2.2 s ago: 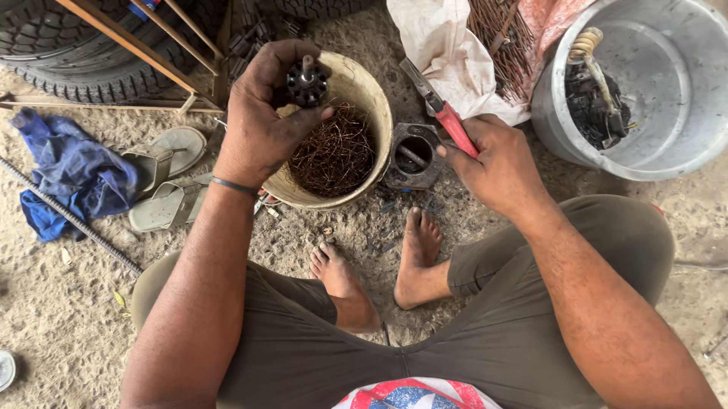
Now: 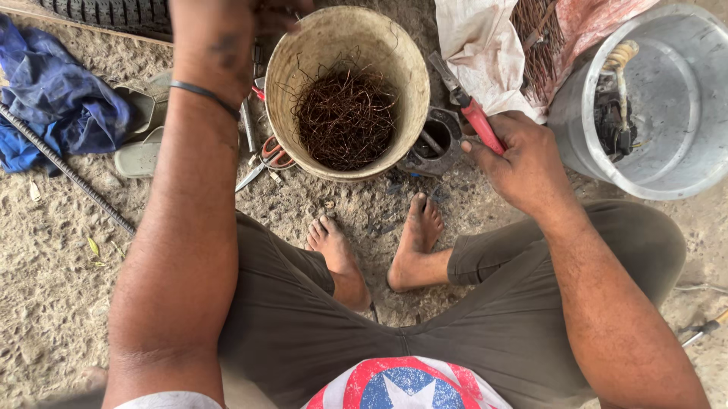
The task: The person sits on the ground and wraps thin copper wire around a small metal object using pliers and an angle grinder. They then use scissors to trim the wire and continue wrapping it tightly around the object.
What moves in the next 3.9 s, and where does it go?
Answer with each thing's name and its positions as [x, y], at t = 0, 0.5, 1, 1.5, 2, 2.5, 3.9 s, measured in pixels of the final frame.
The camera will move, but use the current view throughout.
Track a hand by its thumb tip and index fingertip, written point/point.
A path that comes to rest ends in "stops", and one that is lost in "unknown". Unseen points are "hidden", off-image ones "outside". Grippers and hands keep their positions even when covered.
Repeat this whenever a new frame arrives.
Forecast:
red-handled pliers: [469, 105] [519, 66] [638, 14] [706, 55] [639, 52] [554, 37] hidden
dirty cream and blue bucket: [347, 93] [341, 97] [317, 108] [339, 108] [328, 99] [330, 94] [346, 118]
tangle of copper wire: [345, 119] [349, 128] [338, 122] [361, 132] [342, 114] [343, 115] [357, 120]
right hand: [467, 146]/[476, 126] [495, 124]/[500, 104] [578, 107]/[586, 81] [587, 109]/[586, 94] [549, 108]/[556, 96] [503, 100]/[512, 92] [481, 277]/[492, 276]

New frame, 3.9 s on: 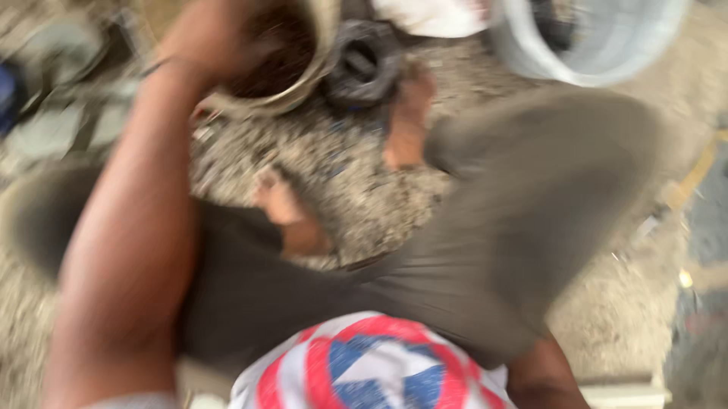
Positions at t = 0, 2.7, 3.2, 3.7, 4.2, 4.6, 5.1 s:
small copper-wound motor armature: hidden hidden hidden [391, 34] [414, 90] [409, 100] [415, 98]
dirty cream and blue bucket: [250, 48] [259, 20] stops
tangle of copper wire: [271, 51] [306, 14] stops
grey bucket of scrap: [591, 32] [591, 32] [591, 32] [591, 32] [561, 53] [573, 46] [573, 46]
left hand: [282, 42]/outside outside [437, 17]/outside [399, 54]/[392, 36] [406, 97]/[404, 87] [409, 110]/[403, 96] [415, 111]/[407, 95]

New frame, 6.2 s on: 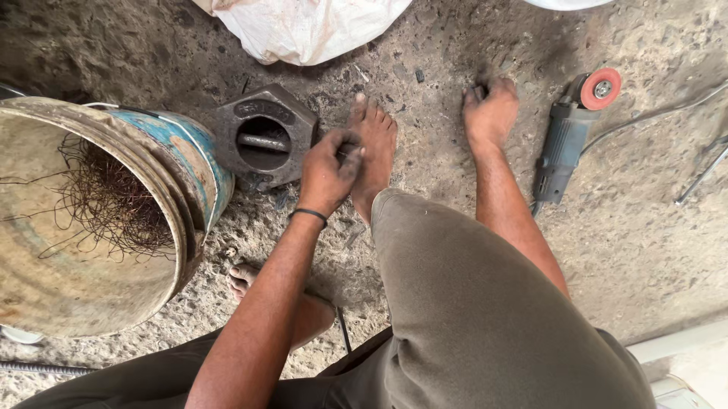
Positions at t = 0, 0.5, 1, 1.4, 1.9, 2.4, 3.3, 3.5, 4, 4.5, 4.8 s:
small copper-wound motor armature: [481, 93] [436, 79] [382, 132] [458, 160] [385, 96] [397, 90] [403, 103] [425, 112] [433, 113] stops
blue angle grinder with red disc: [566, 140] [566, 140] [566, 140] [566, 140] [566, 140] [566, 140] [566, 140] [566, 140] [580, 138] [531, 147] [537, 165]
left hand: [358, 152]/[356, 143] [361, 152]/[359, 145] [332, 119]/[344, 133] [80, 212]/[71, 216] [147, 211]/[125, 198] [157, 208]/[140, 196] [224, 195]/[212, 182] [272, 200]/[267, 180] [349, 164]/[345, 148] [480, 219]/[474, 170] [494, 228]/[489, 189]
right hand: [469, 92]/[480, 81] [430, 80]/[435, 72] [366, 143]/[371, 111] [463, 116]/[461, 111] [438, 77]/[442, 65] [429, 91]/[433, 76] [409, 111]/[417, 79] [431, 117]/[438, 85] [552, 137]/[594, 142] [526, 140]/[527, 139] [569, 158]/[526, 132]

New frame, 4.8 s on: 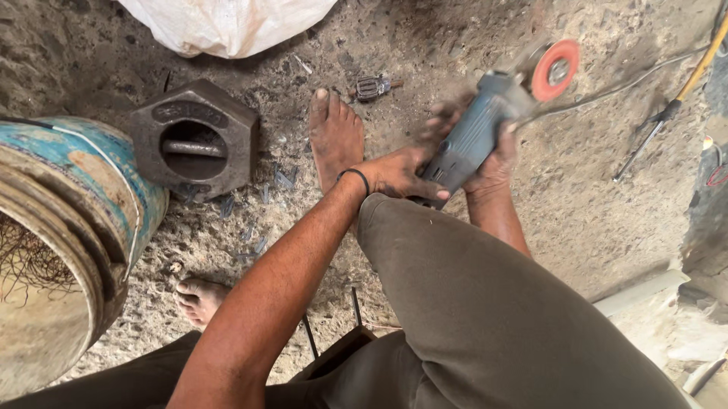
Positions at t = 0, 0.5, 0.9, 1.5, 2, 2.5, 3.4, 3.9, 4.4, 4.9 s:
blue angle grinder with red disc: [480, 131] [474, 128] [471, 125] [434, 130] [431, 129] [428, 126] [435, 135] [431, 131] [429, 129] [437, 128]
left hand: [445, 198]/[439, 160] [416, 191]/[421, 157] [419, 187]/[421, 157] [359, 97]/[371, 62] [378, 101]/[377, 75] [368, 103]/[375, 75] [369, 105]/[373, 69] [383, 103]/[370, 82] [384, 102]/[368, 82] [384, 96]/[367, 71]
right hand: [508, 120]/[467, 98] [491, 106]/[478, 98] [482, 100]/[471, 97] [411, 142]/[436, 123] [409, 141]/[434, 122] [407, 137]/[435, 118] [412, 142]/[435, 128] [409, 142]/[432, 124] [407, 139]/[440, 120] [413, 140]/[439, 119]

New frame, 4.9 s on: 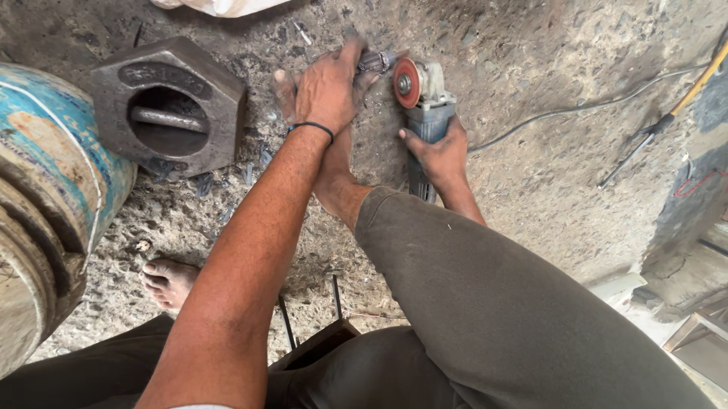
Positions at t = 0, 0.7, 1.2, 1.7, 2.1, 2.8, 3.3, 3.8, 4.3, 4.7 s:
blue angle grinder with red disc: [429, 122] [424, 118] [420, 112] [428, 120] [424, 120] [421, 115] [428, 117] [421, 115] [434, 120] [456, 103]
left hand: [374, 82]/[357, 51] [371, 83]/[354, 62] [373, 81]/[355, 66] [371, 81]/[353, 49] [370, 85]/[357, 62] [370, 85]/[358, 63] [368, 81]/[353, 54] [371, 75]/[353, 56] [367, 69]/[349, 47] [410, 179]/[445, 119]
right hand: [401, 133]/[431, 111] [400, 131]/[429, 110] [396, 126]/[426, 109] [403, 132]/[428, 114] [400, 131]/[428, 111] [397, 129]/[429, 112] [404, 132]/[434, 109] [397, 130]/[428, 112] [414, 126]/[434, 109] [458, 84]/[444, 91]

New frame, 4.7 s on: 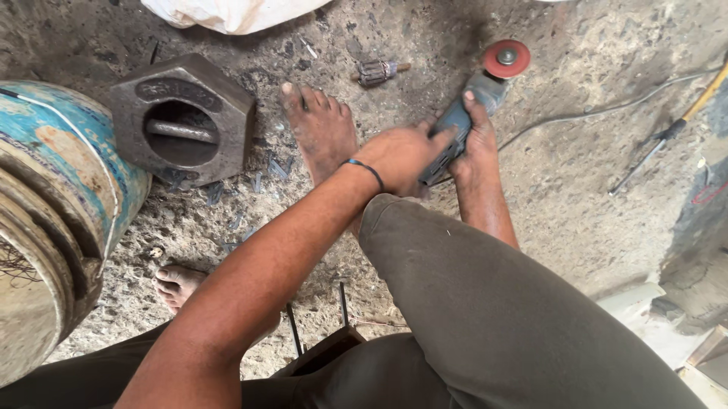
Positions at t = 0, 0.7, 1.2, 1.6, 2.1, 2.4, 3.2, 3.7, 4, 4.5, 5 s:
small copper-wound motor armature: [377, 72] [377, 72] [377, 72] [372, 69] [360, 72] hidden hidden hidden hidden hidden hidden
blue angle grinder with red disc: [466, 114] [464, 115] [463, 126] [459, 122] [478, 123] [542, 219] stops
left hand: [417, 187]/[454, 129] [439, 169]/[429, 126] [399, 143]/[398, 109] [362, 90]/[351, 55] [380, 74]/[346, 35] unknown
right hand: [468, 94]/[455, 101] [473, 91]/[459, 98] [449, 115]/[468, 132] [444, 122]/[466, 140] [482, 114]/[501, 139] outside unknown

